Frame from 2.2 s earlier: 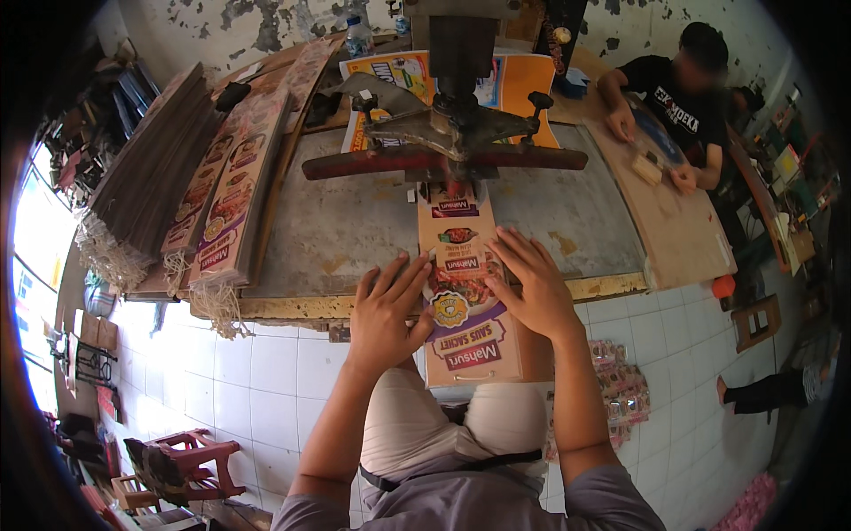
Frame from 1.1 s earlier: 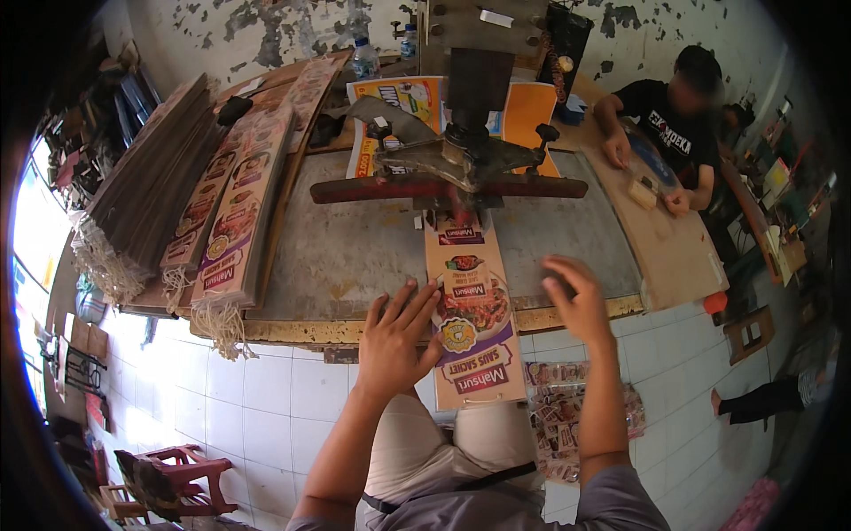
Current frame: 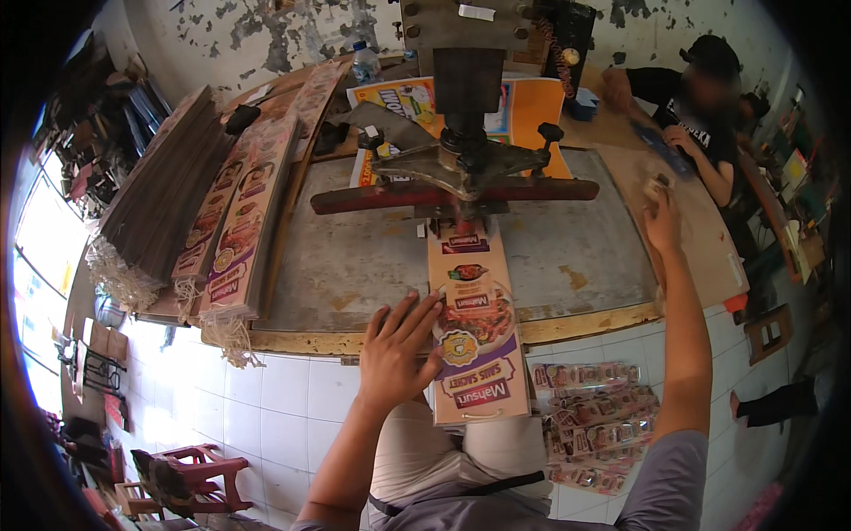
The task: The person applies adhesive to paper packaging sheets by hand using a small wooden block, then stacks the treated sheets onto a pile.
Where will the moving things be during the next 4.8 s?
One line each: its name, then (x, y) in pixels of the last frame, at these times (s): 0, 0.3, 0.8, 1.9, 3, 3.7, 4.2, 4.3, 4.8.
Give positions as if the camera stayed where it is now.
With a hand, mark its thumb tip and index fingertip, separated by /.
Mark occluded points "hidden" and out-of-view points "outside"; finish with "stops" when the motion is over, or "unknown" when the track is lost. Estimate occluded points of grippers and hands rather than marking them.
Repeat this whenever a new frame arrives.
small wooden block: (656, 190) (653, 189) (657, 202) (450, 264) (447, 256) (450, 255) (457, 257) (463, 268) (636, 242)
right hand: (649, 207)/(656, 185) (652, 204)/(656, 184) (656, 210)/(659, 192) (476, 280)/(460, 256) (479, 275)/(472, 255) (478, 273)/(471, 253) (476, 273)/(474, 250) (481, 289)/(481, 262) (648, 268)/(649, 254)

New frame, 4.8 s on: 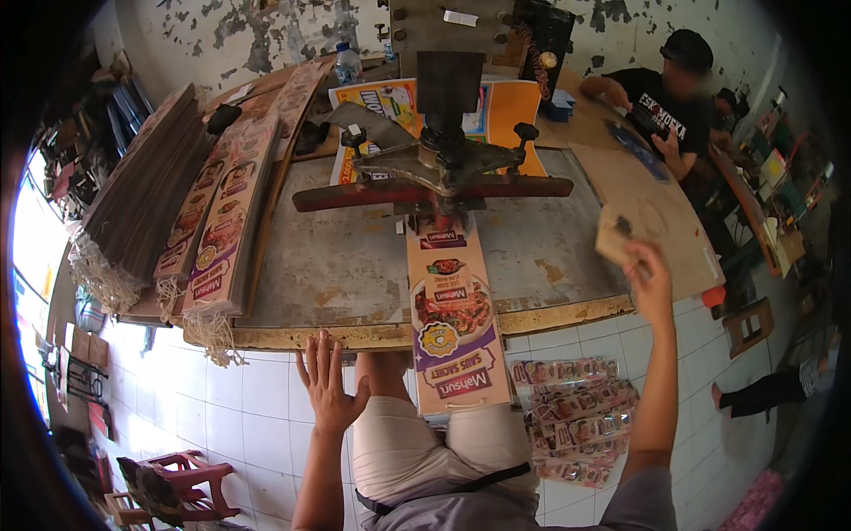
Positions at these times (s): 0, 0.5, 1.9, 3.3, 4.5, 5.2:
small wooden block: (614, 236) (635, 189) stops
left hand: (363, 374)/(334, 340) (366, 362)/(331, 345) (372, 355)/(334, 341) (369, 354)/(335, 341) (369, 355)/(337, 341) (435, 420)/(408, 357)
right hand: (627, 262)/(627, 249) (639, 199)/(641, 187) (562, 318)/(556, 292) (563, 321)/(557, 295) (563, 320)/(558, 295) (483, 419)/(494, 351)

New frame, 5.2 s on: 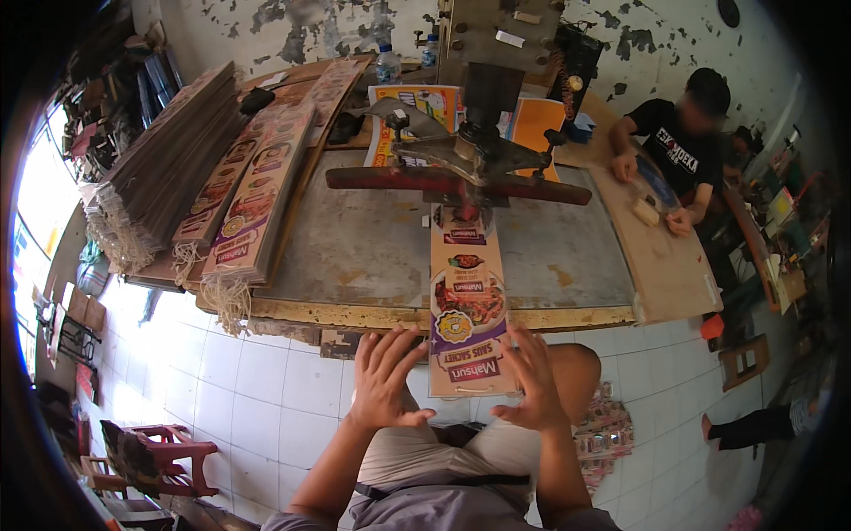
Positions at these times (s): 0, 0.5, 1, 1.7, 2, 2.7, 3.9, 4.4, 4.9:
printed Mahsuri cardboard strip: (468, 287) (465, 273) (464, 271) (471, 288) (465, 303) (473, 308) (465, 256) (463, 249) (463, 240)
left hand: (440, 408)/(421, 344) (442, 376)/(435, 327) (402, 322)/(396, 273) (447, 124)/(447, 126) (445, 147)/(441, 152) (445, 152)/(449, 144) (434, 90)/(447, 87) (433, 97)/(449, 85) (345, 105)/(351, 76)
right hand: (487, 410)/(503, 345) (475, 381)/(490, 327) (476, 383)/(489, 327) (481, 405)/(492, 352) (483, 414)/(486, 358) (484, 410)/(492, 354) (483, 348)/(491, 299) (483, 339)/(491, 291) (480, 333)/(490, 286)

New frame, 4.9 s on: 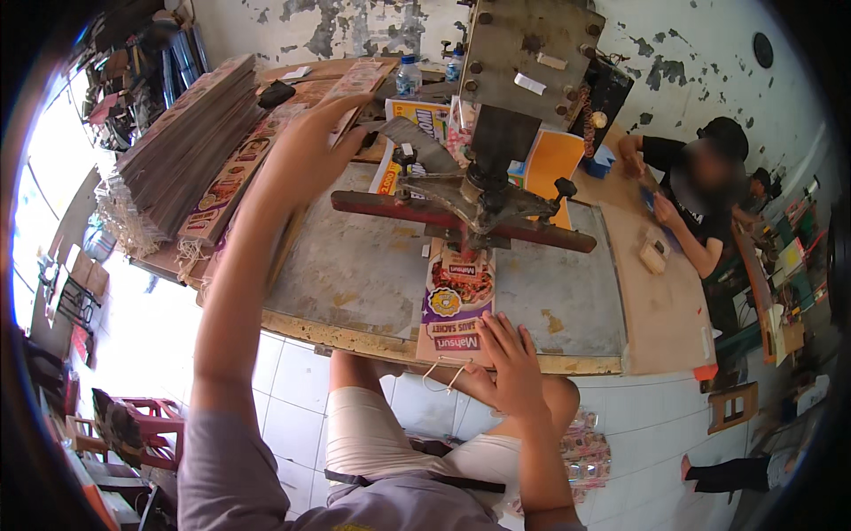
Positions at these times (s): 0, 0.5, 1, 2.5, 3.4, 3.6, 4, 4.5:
left hand: (355, 130)/(364, 97) (434, 328)/(436, 285) (435, 325)/(433, 281) (433, 324)/(430, 279) (433, 326)/(428, 280) (426, 331)/(429, 282) (425, 337)/(427, 286) (429, 336)/(435, 287)
right hand: (465, 366)/(482, 322) (471, 363)/(485, 321) (469, 362)/(487, 306) (464, 361)/(486, 306) (475, 354)/(490, 309) (561, 309)/(568, 288) (647, 270)/(657, 253) (658, 270)/(663, 257)

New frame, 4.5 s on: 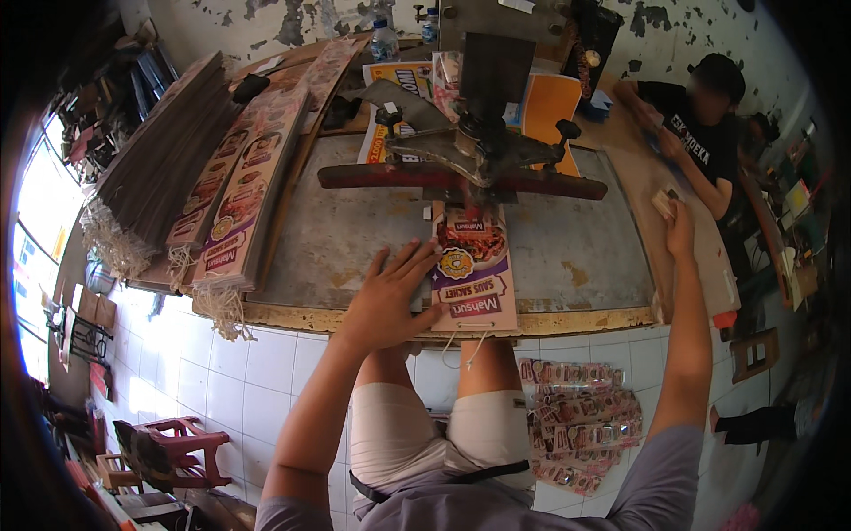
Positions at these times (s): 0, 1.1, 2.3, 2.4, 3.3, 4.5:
printed Mahsuri cardboard strip: (469, 236) (468, 282) (466, 280) (466, 280) (465, 277) (466, 236)
small wooden block: (665, 202) (464, 254) (454, 237) (452, 236) (455, 235) (660, 214)
right hand: (668, 211)/(671, 197) (484, 283)/(475, 256) (476, 268)/(472, 239) (476, 267)/(472, 240) (480, 265)/(474, 237) (661, 224)/(664, 211)

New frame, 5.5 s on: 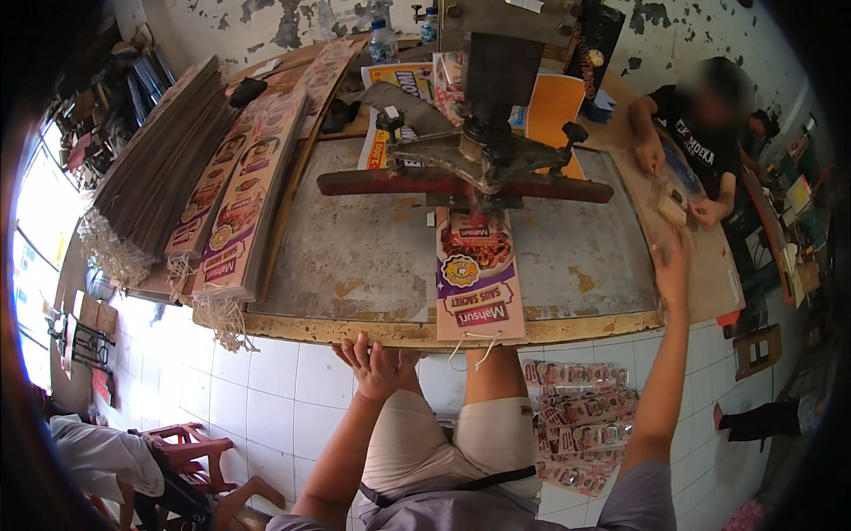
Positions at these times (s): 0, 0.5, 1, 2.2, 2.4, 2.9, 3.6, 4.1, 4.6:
right hand: (657, 246)/(667, 223) (621, 318)/(623, 294) (620, 330)/(622, 298) stops

